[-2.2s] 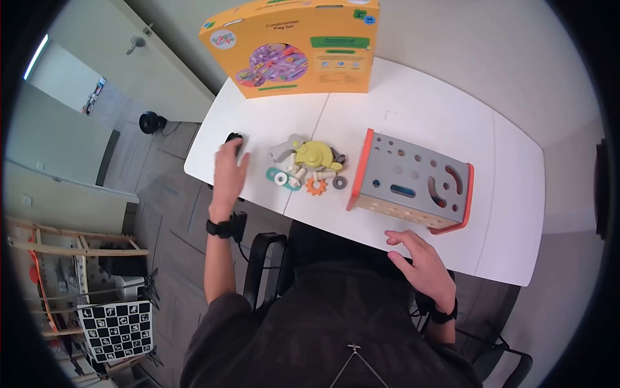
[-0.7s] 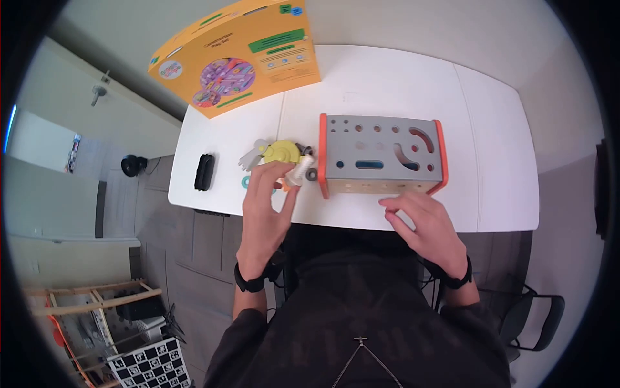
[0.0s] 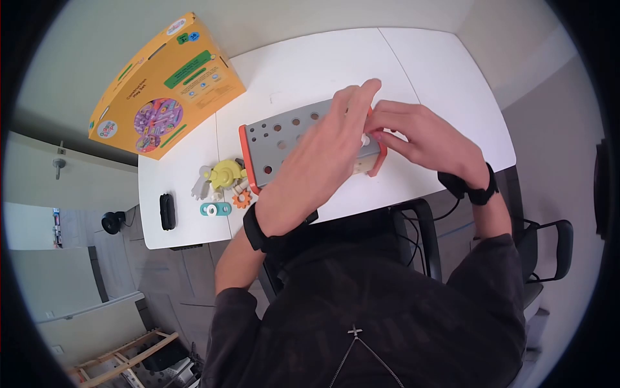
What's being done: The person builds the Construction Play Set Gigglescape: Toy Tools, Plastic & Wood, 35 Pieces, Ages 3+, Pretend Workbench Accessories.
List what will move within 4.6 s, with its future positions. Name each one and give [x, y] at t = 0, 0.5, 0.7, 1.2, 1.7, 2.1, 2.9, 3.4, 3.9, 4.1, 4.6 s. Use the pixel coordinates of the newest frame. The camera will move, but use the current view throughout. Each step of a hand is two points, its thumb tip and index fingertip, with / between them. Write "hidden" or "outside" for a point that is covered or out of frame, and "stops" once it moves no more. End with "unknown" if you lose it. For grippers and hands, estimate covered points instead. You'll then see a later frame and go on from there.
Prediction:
left hand: [352, 143]/[374, 88] [365, 129]/[410, 76] [371, 137]/[400, 78] [365, 140]/[390, 87] [362, 140]/[383, 90] [360, 147]/[363, 95] [366, 146]/[358, 130] [369, 144]/[358, 133] [371, 148]/[357, 135] [369, 143]/[355, 132] [364, 140]/[354, 132]
right hand: [380, 137]/[368, 132] [388, 131]/[379, 130] [380, 131]/[375, 129] [393, 133]/[366, 130] [386, 131]/[361, 124] [368, 137]/[371, 123] [370, 142]/[377, 124] [365, 139]/[371, 126] stops

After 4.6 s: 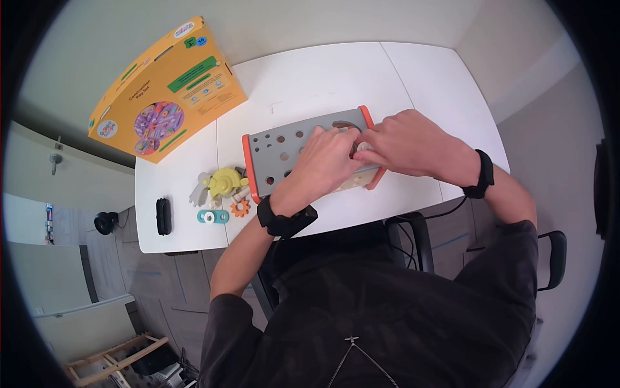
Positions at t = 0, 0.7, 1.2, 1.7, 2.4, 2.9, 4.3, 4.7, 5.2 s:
left hand: [366, 155]/[356, 146] [361, 164]/[347, 144] [365, 164]/[352, 144] [370, 166]/[357, 146] [350, 159]/[339, 139] [345, 153]/[330, 131] [358, 167]/[351, 142] [353, 172]/[350, 138] [356, 172]/[355, 150]
right hand: [365, 154]/[380, 146] [366, 159]/[366, 141] [371, 152]/[368, 140] [364, 155]/[377, 142] [365, 160]/[370, 147] [370, 157]/[372, 145] [366, 158]/[375, 145] [363, 158]/[378, 147] [361, 157]/[372, 145]

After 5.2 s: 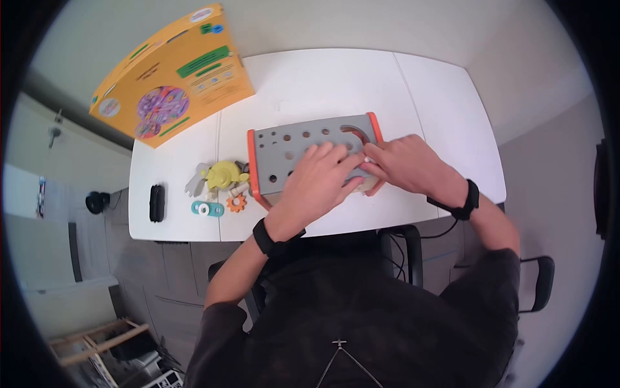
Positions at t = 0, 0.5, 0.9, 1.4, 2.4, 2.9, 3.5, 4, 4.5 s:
gray toy bolt: hidden [243, 166] [243, 166] [243, 166] [235, 154] [347, 213] [344, 200] [347, 189] [344, 185]
left hand: [359, 180]/[361, 158] [239, 199]/[237, 187] [209, 213]/[206, 203] [239, 181]/[233, 177] [234, 158]/[232, 157] [340, 220]/[337, 215] [339, 215]/[336, 203] [324, 218]/[326, 209] [332, 226]/[335, 219]
right hand: [367, 165]/[378, 154] [371, 177]/[385, 178] [303, 241]/[317, 240] [284, 240]/[296, 239] [302, 231]/[311, 228] [342, 232]/[350, 224] [347, 212]/[357, 190] [353, 200]/[357, 162] [344, 192]/[356, 169]

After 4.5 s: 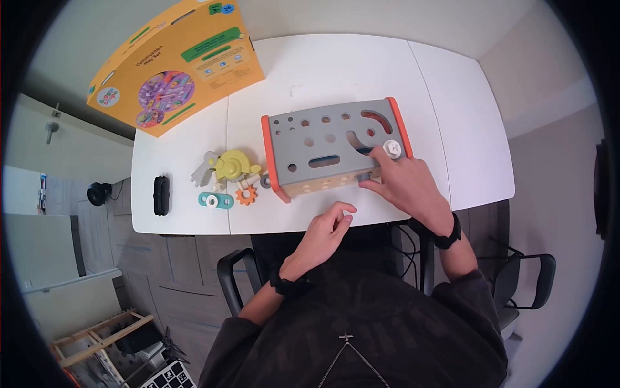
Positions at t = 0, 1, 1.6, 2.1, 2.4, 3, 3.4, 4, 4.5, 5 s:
wooden toy toolbox with orange ends and blue handle: [336, 148] [327, 179] [345, 178] [344, 182] [342, 191] [344, 197] [341, 202] [338, 200] stops
white toy bolt: [392, 148] hidden [385, 216] [372, 226] [366, 229] [360, 232] [359, 235] [360, 234] stops
gray toy bolt: [364, 178] [393, 210] [386, 194] [371, 200] [366, 206] [364, 211] stops
gray toy nut: [265, 181] [265, 181] [265, 181] [265, 181] [265, 181] [265, 181] [269, 181] [337, 210] [358, 214] [359, 212]
left hand: [349, 219]/[352, 212] [334, 221]/[327, 188] [326, 226]/[308, 197] [313, 216]/[302, 195] [315, 224]/[302, 204] [282, 200]/[275, 186] [270, 191]/[265, 182] [331, 220]/[331, 210] [341, 220]/[348, 205] [351, 219]/[351, 202]
right hand: [364, 185]/[377, 161] [392, 214]/[396, 198] [409, 178]/[382, 200] [395, 186]/[376, 192] [384, 206]/[375, 192] [371, 217]/[372, 207] [369, 220]/[372, 212] [369, 217]/[370, 207] stops

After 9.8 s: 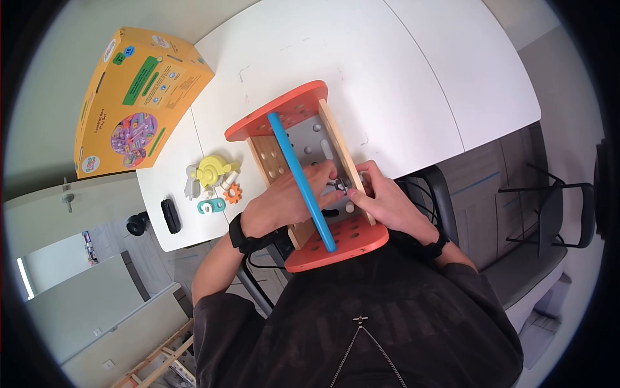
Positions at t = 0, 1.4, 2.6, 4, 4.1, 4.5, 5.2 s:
left hand: [337, 189]/[329, 182] [337, 188]/[329, 182] [341, 186]/[331, 181] [346, 184]/[343, 181] [347, 185]/[344, 180] [346, 189]/[341, 182] [288, 176]/[289, 171]

